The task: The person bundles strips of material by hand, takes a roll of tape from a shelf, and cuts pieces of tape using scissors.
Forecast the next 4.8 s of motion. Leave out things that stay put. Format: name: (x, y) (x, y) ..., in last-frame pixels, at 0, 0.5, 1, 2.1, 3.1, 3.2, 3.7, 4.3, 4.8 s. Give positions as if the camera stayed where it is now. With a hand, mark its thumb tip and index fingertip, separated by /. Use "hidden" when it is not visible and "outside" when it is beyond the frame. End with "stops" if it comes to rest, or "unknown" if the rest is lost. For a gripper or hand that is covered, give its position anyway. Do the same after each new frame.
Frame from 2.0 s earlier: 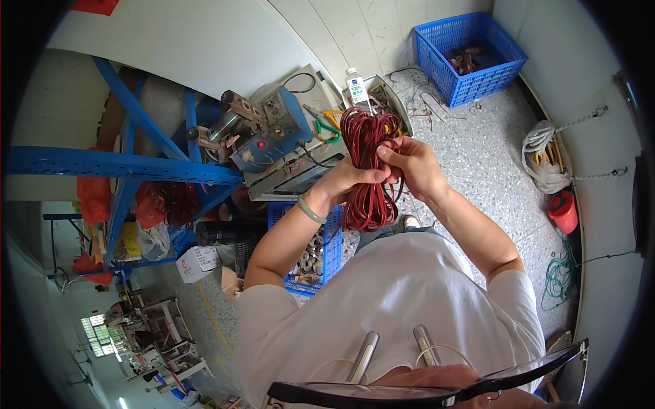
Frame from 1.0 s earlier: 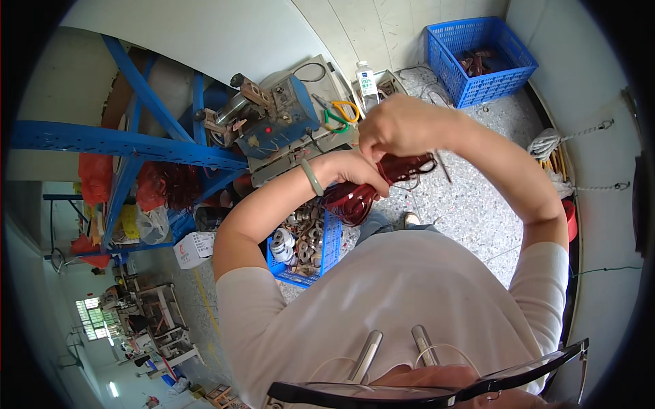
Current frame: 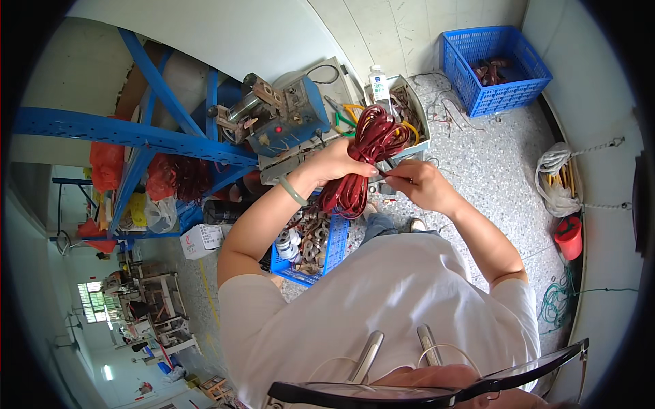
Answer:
bundle of dark red strips: (363, 161) (389, 138) (397, 142) (394, 144) (351, 172) (343, 178) (288, 206) (242, 211) (234, 207)
left hand: (376, 169)/(379, 154) (384, 153)/(388, 121) (397, 149)/(405, 122) (391, 156)/(387, 132) (335, 181)/(336, 173) (325, 187)/(325, 182) (268, 212)/(262, 208) (226, 221)/(222, 216) (219, 215)/(214, 209)
right hand: (391, 181)/(391, 177) (400, 138)/(403, 145) (418, 131)/(406, 136) (396, 155)/(390, 146) (363, 177)/(352, 173) (353, 187)/(342, 183) (282, 212)/(274, 210) (229, 213)/(224, 208) (220, 208)/(215, 206)

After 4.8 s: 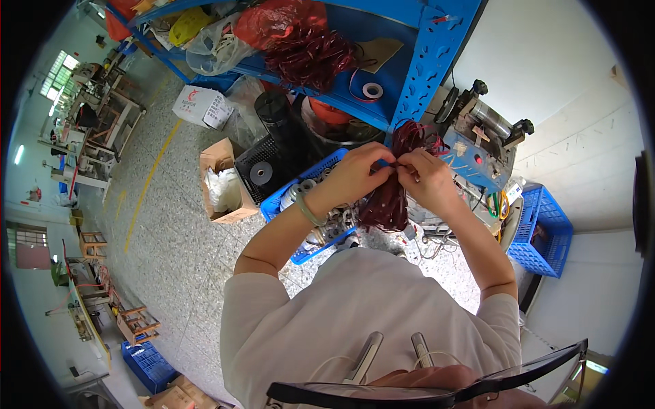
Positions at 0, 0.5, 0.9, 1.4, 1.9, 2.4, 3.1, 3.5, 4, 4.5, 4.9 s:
bundle of dark red strips: (395, 174) (390, 175) (381, 167) (373, 176) (373, 150) (332, 89) (321, 56) stops
roll of red tape: (372, 91) (372, 91) (372, 91) (372, 91) (372, 91) (372, 91) (372, 91) (364, 97) (425, 201) (477, 229) (478, 231)
left hand: (389, 172)/(391, 159) (381, 172)/(383, 165) (370, 167)/(372, 161) (367, 176)/(372, 170) (370, 160)/(368, 137) (341, 97)/(329, 79) (362, 91)/(352, 87) (363, 94)/(354, 91) (417, 192)/(425, 182) (466, 226)/(471, 210) (463, 226)/(464, 213)
right hand: (404, 171)/(405, 163) (405, 168)/(403, 161) (388, 166)/(386, 160) (387, 167)/(385, 166) (383, 147)/(384, 146) (402, 182)/(401, 181) (413, 257)/(411, 261) (405, 259)/(404, 262) (439, 172)/(426, 177) (493, 204)/(491, 198) (480, 237)/(484, 217)

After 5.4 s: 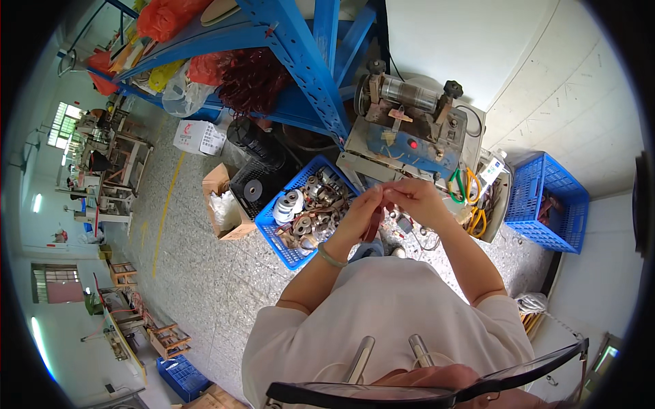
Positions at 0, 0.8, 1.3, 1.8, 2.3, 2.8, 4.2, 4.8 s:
roll of red tape: (372, 222) (352, 192) (351, 193) (352, 196) (354, 204) (360, 207) (382, 160) (388, 158)
left hand: (375, 184)/(394, 190) (358, 160)/(366, 157) (368, 160)/(373, 165) (366, 159)/(370, 165) (362, 164)/(372, 163) (377, 174)/(386, 181) (399, 119)/(395, 135) (401, 120)/(399, 131)
right hand: (387, 200)/(387, 199) (398, 147)/(394, 150) (394, 153)/(388, 151) (380, 171)/(377, 160) (378, 170)/(383, 166) (393, 146)/(393, 151) (387, 161)/(377, 160) (389, 156)/(379, 158)

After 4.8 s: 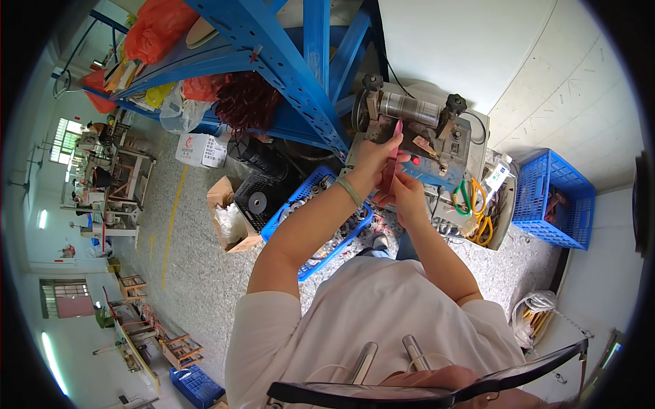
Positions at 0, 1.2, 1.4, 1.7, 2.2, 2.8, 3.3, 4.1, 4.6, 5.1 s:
roll of red tape: (389, 178) (383, 175) (378, 183) (379, 183) (367, 189) (370, 204) (371, 202) (373, 203) (373, 208) (372, 217)
green and yellow handled scissors: (469, 196) (469, 196) (469, 196) (464, 198) (453, 228) (395, 223) (396, 220) (396, 221) (394, 226) (391, 234)
small wooden guide piece: (426, 146) (404, 130) stops
left hand: (402, 137)/(400, 146) (394, 175)/(389, 155) (389, 185)/(385, 169) (386, 186)/(381, 168) (375, 192)/(361, 184) (345, 200)/(352, 200) (346, 198)/(352, 208) (349, 200)/(353, 207) (349, 206)/(351, 214) (348, 215)/(350, 223)
right hand: (391, 174)/(380, 176) (409, 137)/(407, 131) (440, 164)/(442, 155) (462, 204)/(474, 185) (457, 237)/(457, 213) (407, 231)/(394, 210) (407, 227)/(393, 209) (408, 227)/(394, 210) (406, 232)/(392, 215) (405, 240)/(390, 224)

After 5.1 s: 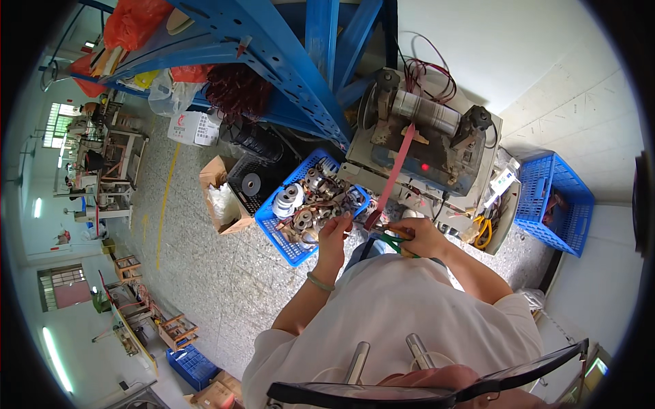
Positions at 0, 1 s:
roll of red tape: (372, 219) (360, 242)
green and yellow handled scissors: (392, 238) (378, 261)
left hand: (347, 216)/(349, 224) (346, 241)/(352, 232)
right hand: (405, 247)/(391, 228) (387, 267)/(378, 249)

